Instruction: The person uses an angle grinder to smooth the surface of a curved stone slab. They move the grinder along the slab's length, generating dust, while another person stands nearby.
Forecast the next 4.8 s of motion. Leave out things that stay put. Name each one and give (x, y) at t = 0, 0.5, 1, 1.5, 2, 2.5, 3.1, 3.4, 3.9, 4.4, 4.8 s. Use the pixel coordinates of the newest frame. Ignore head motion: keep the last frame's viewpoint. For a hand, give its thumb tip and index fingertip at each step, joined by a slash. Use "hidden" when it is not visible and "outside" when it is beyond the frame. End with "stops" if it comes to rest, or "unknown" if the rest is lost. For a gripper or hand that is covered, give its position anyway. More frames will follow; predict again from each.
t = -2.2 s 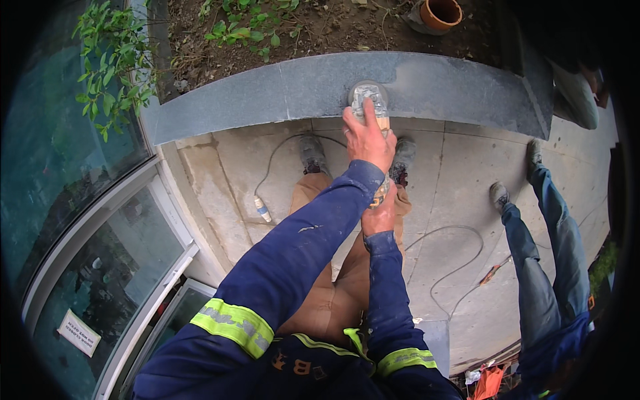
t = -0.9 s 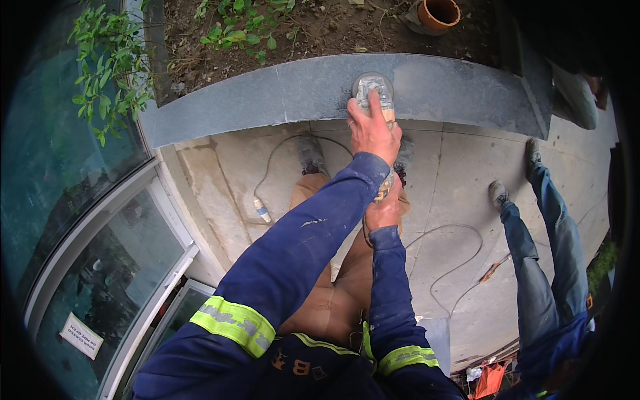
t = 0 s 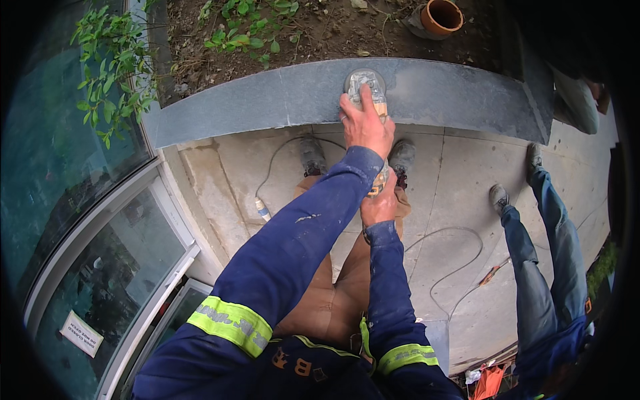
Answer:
orange and silver angle grinder: (373, 131) (371, 126) (369, 122) (379, 123) (384, 173) (419, 218) (384, 171) (378, 162) stops
left hand: (386, 122)/(362, 85) (386, 114)/(360, 78) (384, 111)/(358, 75) (394, 114)/(369, 76) (405, 176)/(375, 124) (330, 284)/(341, 279) (368, 305)/(372, 305) stops
right hand: (357, 189)/(389, 165) (359, 184)/(388, 160) (358, 181)/(386, 156) (364, 180)/(394, 158) (364, 247)/(396, 211) (387, 280)/(416, 250) (369, 233)/(394, 202) (365, 227)/(388, 194) stops

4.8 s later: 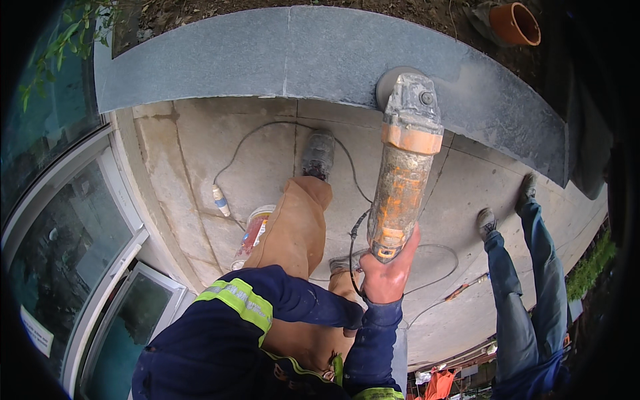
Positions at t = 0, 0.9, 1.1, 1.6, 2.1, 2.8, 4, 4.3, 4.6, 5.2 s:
orange and silver angle grinder: (405, 170) (404, 178) (405, 164) (382, 165) (375, 162) (383, 172) (383, 159) (387, 162) (379, 170) (394, 159)
left hand: (345, 331)/(350, 332) (342, 333)/(348, 335) (338, 336)/(343, 337) (406, 171)/(396, 120) (400, 147)/(383, 95) (408, 163)/(395, 111) unknown
right hand: (370, 258)/(407, 218) (367, 260)/(405, 226) (372, 247)/(409, 212) (358, 245)/(393, 209) (350, 239)/(388, 204) (355, 249)/(392, 217) (357, 239)/(395, 204) (356, 240)/(395, 208) (351, 246)/(390, 212) (361, 236)/(400, 206)

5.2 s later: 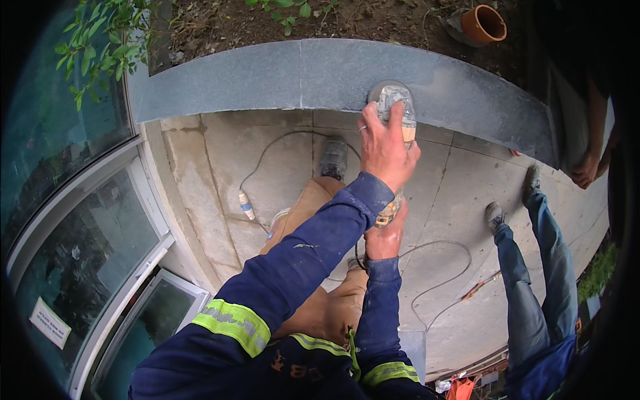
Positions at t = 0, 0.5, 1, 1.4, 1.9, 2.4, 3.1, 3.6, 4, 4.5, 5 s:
orange and silver angle grinder: (391, 155) (388, 157) (386, 159) (385, 159) (378, 157) (371, 163) (376, 160) (373, 155) (371, 164) stops
left hand: (411, 146)/(400, 105) (407, 149)/(396, 109) (405, 151)/(393, 111) (405, 150)/(393, 110) (398, 147)/(384, 107) unknown
right hand: (370, 220)/(401, 194) (369, 220)/(398, 196) (367, 224)/(397, 199) (365, 225)/(397, 199) (359, 224)/(390, 195) (354, 226)/(384, 200) (357, 223)/(387, 196) (358, 220)/(386, 193) (353, 225)/(383, 201) stops

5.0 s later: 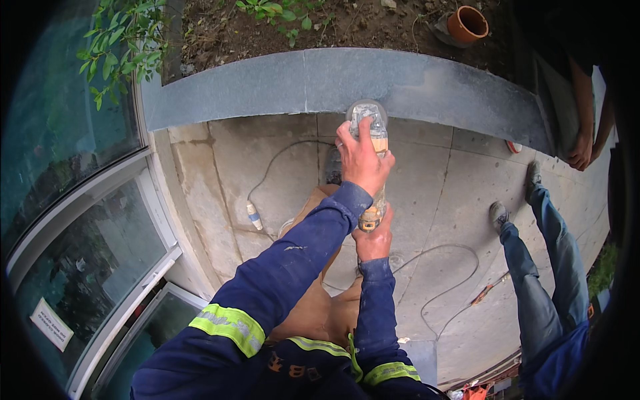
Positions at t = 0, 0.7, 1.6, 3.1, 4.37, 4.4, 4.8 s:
orange and silver angle grinder: (370, 165) (367, 169) (355, 175) stops
left hand: (385, 154)/(368, 119) (382, 158)/(366, 124) (371, 164)/(353, 131) stops
right hand: (358, 226)/(385, 200) (355, 232)/(381, 205) (345, 235)/(371, 209) (341, 235)/(367, 210) (339, 234)/(366, 210) stops

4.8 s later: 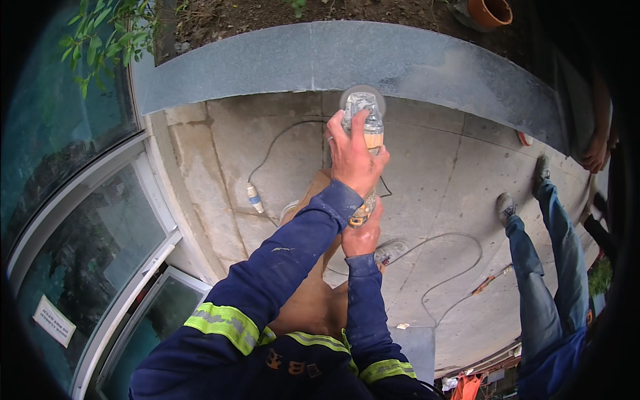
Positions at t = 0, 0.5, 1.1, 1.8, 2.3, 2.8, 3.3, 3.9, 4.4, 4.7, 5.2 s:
orange and silver angle grinder: (364, 158) (361, 162) (368, 159) (351, 158) (366, 158) (387, 160) (374, 157) (379, 157) (380, 155) (372, 161) (380, 163)
left hand: (380, 151)/(365, 113) (378, 153)/(363, 115) (385, 151)/(369, 114) (368, 150)/(350, 115) (382, 149)/(365, 114) (403, 153)/(391, 115) (390, 149)/(373, 112) (394, 149)/(378, 111) (396, 147)/(381, 110) (388, 152)/(372, 116) (396, 153)/(381, 116)
right hand: (346, 218)/(376, 195) (345, 219)/(374, 197) (349, 220)/(380, 196) (338, 220)/(367, 194) (347, 219)/(378, 194) (361, 218)/(393, 198) (359, 221)/(388, 194) (361, 219)/(391, 194) (360, 217)/(389, 194) (357, 224)/(385, 199) (362, 223)/(391, 199)

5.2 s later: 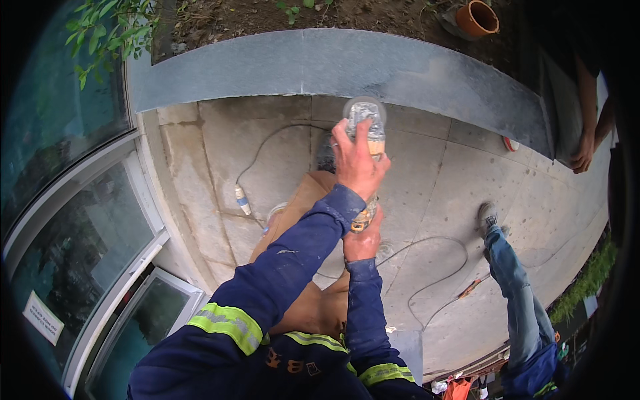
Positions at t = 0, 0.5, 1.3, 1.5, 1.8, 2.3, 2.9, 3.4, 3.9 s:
orange and silver angle grinder: (365, 165) (362, 162) (353, 161) (353, 152) (348, 154) (358, 154) (364, 163) (362, 163) (349, 161)
left hand: (381, 156)/(367, 120) (377, 153)/(361, 119) (368, 151)/(353, 117) (368, 143)/(351, 108) (361, 146)/(346, 110) (373, 146)/(357, 110) (379, 155)/(362, 118) (378, 154)/(361, 117) (364, 151)/(346, 116)
right hand: (348, 223)/(376, 200) (345, 223)/(373, 199) (338, 217)/(367, 197) (336, 212)/(366, 190) (334, 214)/(362, 192) (339, 213)/(368, 191) (345, 222)/(374, 199) (345, 221)/(373, 198) (336, 218)/(363, 195)

